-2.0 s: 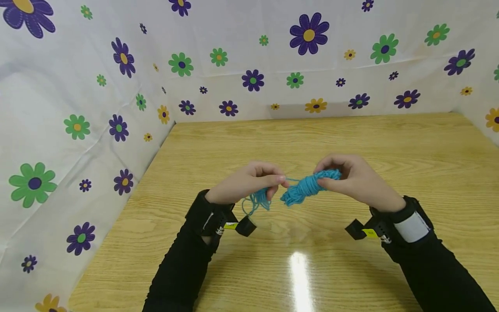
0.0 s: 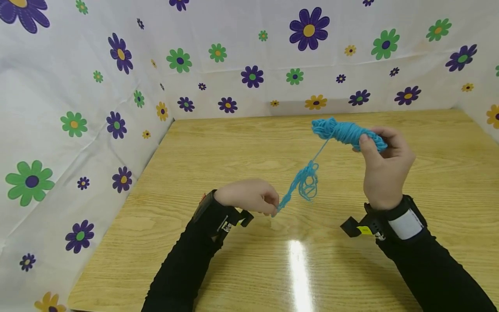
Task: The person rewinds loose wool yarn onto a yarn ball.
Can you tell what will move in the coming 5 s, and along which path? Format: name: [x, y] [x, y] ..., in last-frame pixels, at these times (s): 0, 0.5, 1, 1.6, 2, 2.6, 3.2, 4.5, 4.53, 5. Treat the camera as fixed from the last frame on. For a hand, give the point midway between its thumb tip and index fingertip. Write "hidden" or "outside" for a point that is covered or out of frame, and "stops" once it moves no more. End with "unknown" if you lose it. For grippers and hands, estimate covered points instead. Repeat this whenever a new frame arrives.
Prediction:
blue yarn ball with loose strand: [349, 133] [348, 132] [320, 148] [330, 143] [334, 140] [338, 139] [328, 144] [344, 135] [343, 136] [330, 142]
left hand: [265, 210] [249, 187] [293, 163] [298, 180] [288, 177] [276, 192] [287, 181] [280, 182] [279, 182] [277, 166]
right hand: [349, 134] [349, 134] [323, 148] [331, 142] [335, 139] [339, 138] [330, 143] [345, 136] [345, 136] [332, 142]

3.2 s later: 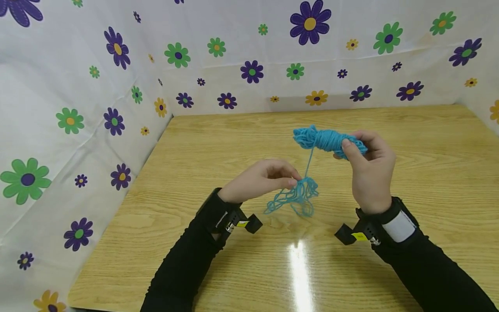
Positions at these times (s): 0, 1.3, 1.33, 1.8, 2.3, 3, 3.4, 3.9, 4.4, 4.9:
blue yarn ball with loose strand: [330, 141] [345, 132] [344, 133] [332, 139] [319, 147] [319, 148] [316, 184] [305, 195] [305, 153] [313, 144]
left hand: [287, 179] [280, 179] [279, 180] [277, 163] [301, 178] [315, 215] [297, 193] [283, 169] [292, 174] [295, 175]
right hand: [331, 140] [347, 133] [347, 133] [333, 139] [321, 145] [323, 144] [306, 168] [296, 179] [306, 152] [317, 144]

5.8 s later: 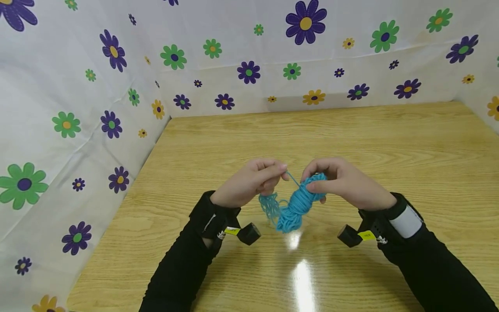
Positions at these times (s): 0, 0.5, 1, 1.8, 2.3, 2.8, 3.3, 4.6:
blue yarn ball with loose strand: [302, 201] [302, 173] [309, 148] [326, 157] [326, 192] [299, 186] [301, 158] [323, 180]
left hand: [276, 173] [278, 173] [288, 179] [292, 186] [277, 176] [272, 171] [281, 178] [276, 174]
right hand: [294, 182] [298, 165] [311, 145] [322, 145] [307, 170] [298, 173] [302, 156] [313, 162]

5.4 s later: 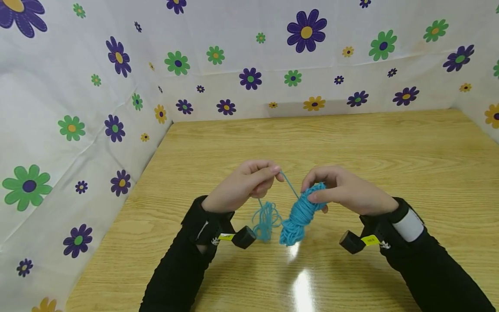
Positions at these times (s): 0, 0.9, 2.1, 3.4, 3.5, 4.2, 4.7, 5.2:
blue yarn ball with loose strand: [303, 211] [303, 156] [308, 182] [304, 163] [305, 158] [324, 141] [335, 142] [326, 187]
left hand: [270, 174] [284, 179] [275, 175] [283, 180] [286, 182] [292, 185] [283, 182] [265, 170]
right hand: [295, 192] [302, 157] [305, 171] [302, 160] [304, 156] [324, 144] [337, 143] [319, 172]

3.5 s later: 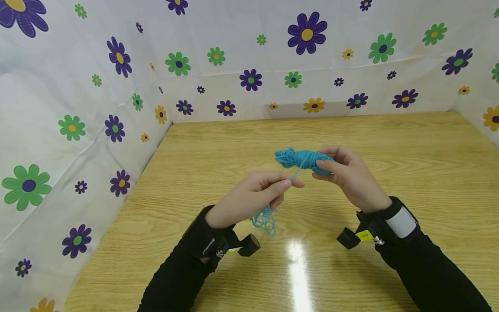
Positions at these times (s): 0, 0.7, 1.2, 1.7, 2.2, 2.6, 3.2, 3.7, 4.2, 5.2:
blue yarn ball with loose strand: [306, 159] [324, 142] [335, 143] [326, 188] [308, 202] [308, 171] [328, 138] [342, 129] [342, 138] [309, 195]
left hand: [286, 183] [293, 186] [283, 183] [266, 171] [269, 173] [277, 179] [286, 183] [281, 184] [269, 173] [263, 168]
right hand: [305, 157] [324, 145] [337, 144] [319, 173] [302, 188] [302, 166] [328, 141] [342, 134] [344, 138] [304, 183]

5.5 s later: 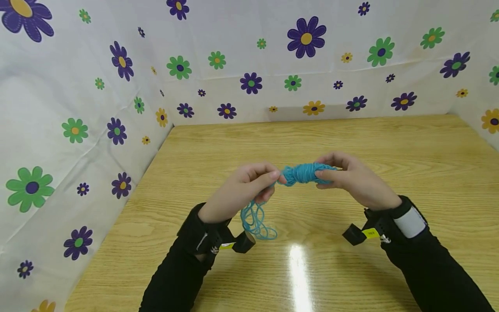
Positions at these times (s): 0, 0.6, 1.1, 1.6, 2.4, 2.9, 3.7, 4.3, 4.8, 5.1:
blue yarn ball with loose strand: [306, 173] [320, 145] [342, 138] [363, 140] [324, 215] [303, 183] [323, 146] [342, 183] [309, 210] [305, 200]
left hand: [272, 178] [286, 187] [282, 183] [272, 177] [256, 162] [271, 178] [290, 187] [276, 180] [270, 181] [274, 185]
right hand: [303, 168] [321, 147] [342, 143] [365, 146] [314, 196] [301, 176] [322, 149] [333, 169] unknown

